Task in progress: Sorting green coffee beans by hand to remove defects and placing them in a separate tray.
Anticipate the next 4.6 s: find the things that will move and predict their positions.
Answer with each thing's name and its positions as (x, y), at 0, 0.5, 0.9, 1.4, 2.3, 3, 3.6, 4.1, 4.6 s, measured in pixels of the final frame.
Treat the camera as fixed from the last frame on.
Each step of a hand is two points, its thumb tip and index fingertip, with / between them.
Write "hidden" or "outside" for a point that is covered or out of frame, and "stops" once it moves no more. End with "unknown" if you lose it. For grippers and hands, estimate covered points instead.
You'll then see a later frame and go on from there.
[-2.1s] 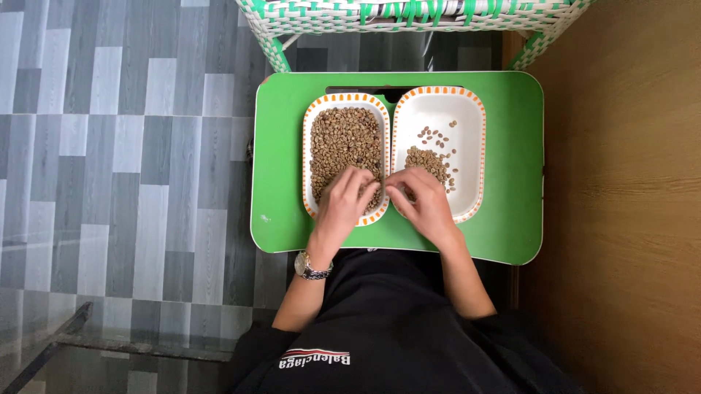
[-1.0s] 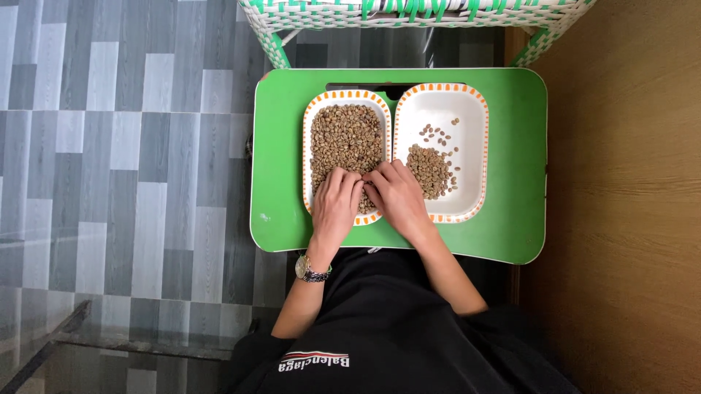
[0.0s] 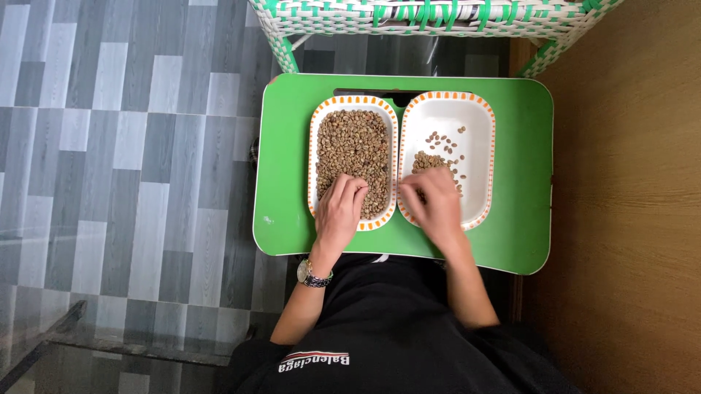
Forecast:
left hand: (365, 188)/(365, 190) (367, 191)/(367, 191) (371, 193)/(372, 193) (368, 195)/(371, 190) (368, 197)/(367, 183) (369, 187)/(359, 175) (364, 187)/(364, 187) (371, 194)/(371, 193) (369, 187)/(361, 178)
right hand: (400, 184)/(402, 184) (368, 194)/(368, 190) (374, 196)/(377, 192) (404, 187)/(412, 182) (364, 199)/(369, 198) (441, 176)/(440, 173) (399, 185)/(400, 182) (371, 195)/(376, 195) (395, 188)/(398, 190)

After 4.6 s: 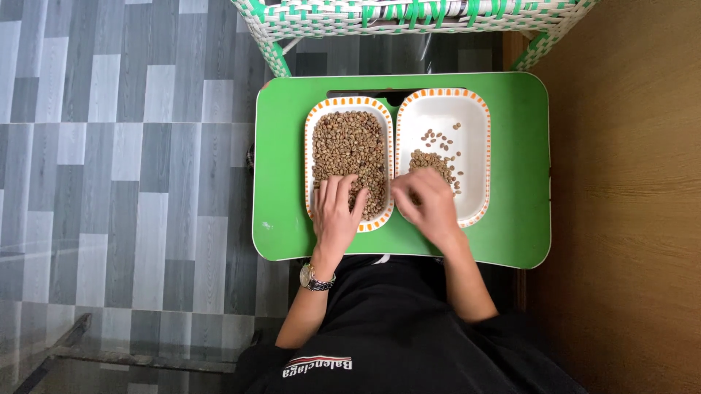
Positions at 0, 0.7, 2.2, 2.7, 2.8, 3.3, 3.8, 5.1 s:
left hand: (366, 188)/(357, 179) (362, 188)/(361, 188) (370, 187)/(371, 191) (381, 181)/(375, 182) (363, 181)/(355, 173) (357, 183)/(355, 181) (364, 182)/(362, 183) (355, 183)/(354, 182)
right hand: (391, 188)/(395, 190) (381, 190)/(384, 185) (419, 178)/(427, 177) (397, 182)/(403, 176) (378, 187)/(384, 175) (365, 187)/(367, 180) (390, 179)/(396, 179) (365, 182)/(366, 177)

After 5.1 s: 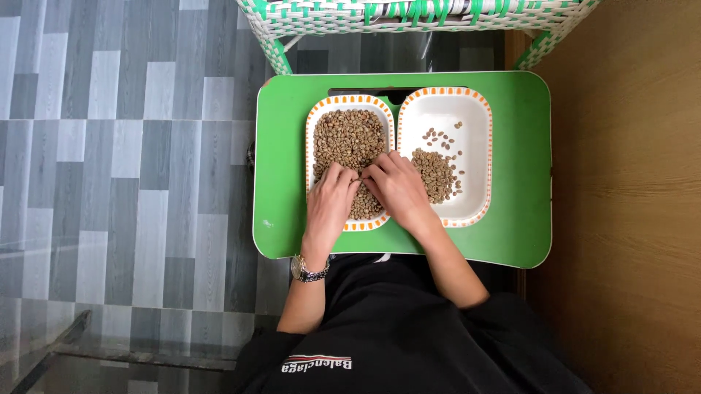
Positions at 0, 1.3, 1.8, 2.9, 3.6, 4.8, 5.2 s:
left hand: (357, 183)/(357, 181) (358, 177)/(357, 175) (385, 177)/(388, 174) (356, 176)/(356, 174) (410, 175)/(418, 172) (351, 188)/(353, 178) (355, 184)/(352, 181)
right hand: (367, 182)/(368, 176) (383, 177)/(392, 175) (432, 167)/(442, 169) (406, 176)/(411, 173) (447, 162)/(447, 166) (367, 185)/(363, 173) (366, 185)/(365, 179)

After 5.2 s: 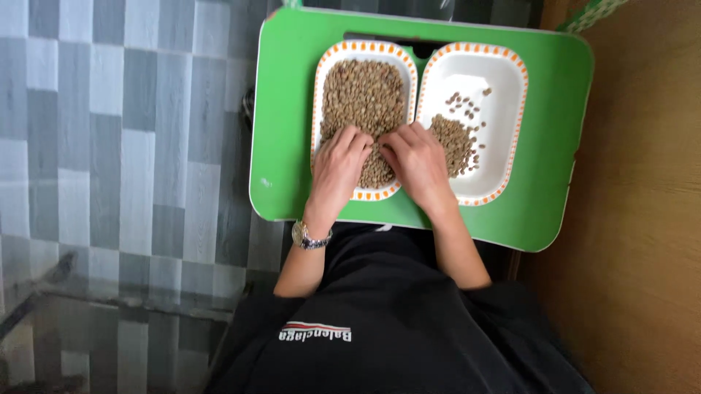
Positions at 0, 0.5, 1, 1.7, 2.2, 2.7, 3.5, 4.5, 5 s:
green coffee bean: hidden hidden (412, 149) (440, 162) hidden hidden hidden hidden hidden
left hand: (372, 149)/(370, 144) (376, 146)/(377, 143) (408, 153)/(411, 149) (436, 164)/(438, 161) (452, 168)/(455, 164) (457, 171)/(452, 167) (367, 151)/(361, 140) (369, 151)/(366, 152) (424, 163)/(419, 161)
right hand: (383, 150)/(383, 143) (386, 143)/(385, 142) (446, 141)/(448, 140) (469, 145)/(480, 142) (478, 142)/(481, 144) (472, 140)/(475, 143) (392, 157)/(398, 148) (428, 146)/(434, 145) (460, 141)/(464, 140)

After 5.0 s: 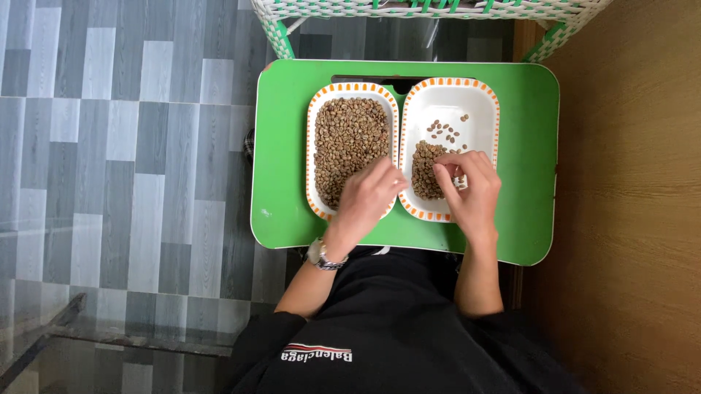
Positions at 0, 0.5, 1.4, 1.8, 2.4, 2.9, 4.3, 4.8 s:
left hand: (407, 185)/(402, 183) (365, 173)/(362, 166) (359, 170)/(358, 169) (360, 168)/(362, 164) (379, 184)/(388, 177) (374, 180)/(380, 170) (385, 153)/(384, 137) (359, 160)/(358, 156)
right hand: (435, 163)/(438, 161) (416, 169)/(420, 166) (393, 174)/(396, 171) (386, 177)/(389, 173) (382, 179)/(387, 178) (394, 173)/(398, 173) (458, 160)/(456, 164) (438, 163)/(438, 168)

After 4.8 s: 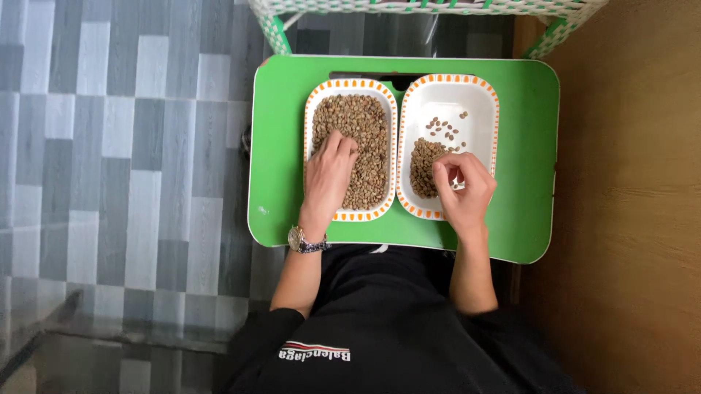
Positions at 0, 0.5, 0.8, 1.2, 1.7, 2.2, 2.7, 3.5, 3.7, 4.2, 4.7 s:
green coffee bean: hidden hidden hidden hidden hidden hidden hidden hidden (389, 166) (404, 170) (430, 164)
left hand: (357, 156)/(355, 152) (352, 153)/(349, 155) (349, 155)/(351, 151) (351, 155)/(356, 152) (348, 153)/(352, 152) (373, 178)/(379, 176) (374, 175)/(380, 174) (365, 172)/(370, 168) (384, 173)/(388, 169) (397, 175)/(406, 169) (369, 170)/(374, 166)
right hand: (437, 159)/(436, 164) (420, 159)/(421, 164) (416, 159)/(417, 164) (415, 161)/(417, 166) (412, 164)/(414, 166) (378, 171)/(386, 167) (379, 176)/(381, 169) (432, 159)/(435, 158) (437, 160)/(442, 162) (404, 173)/(405, 170) (433, 162)/(435, 161)

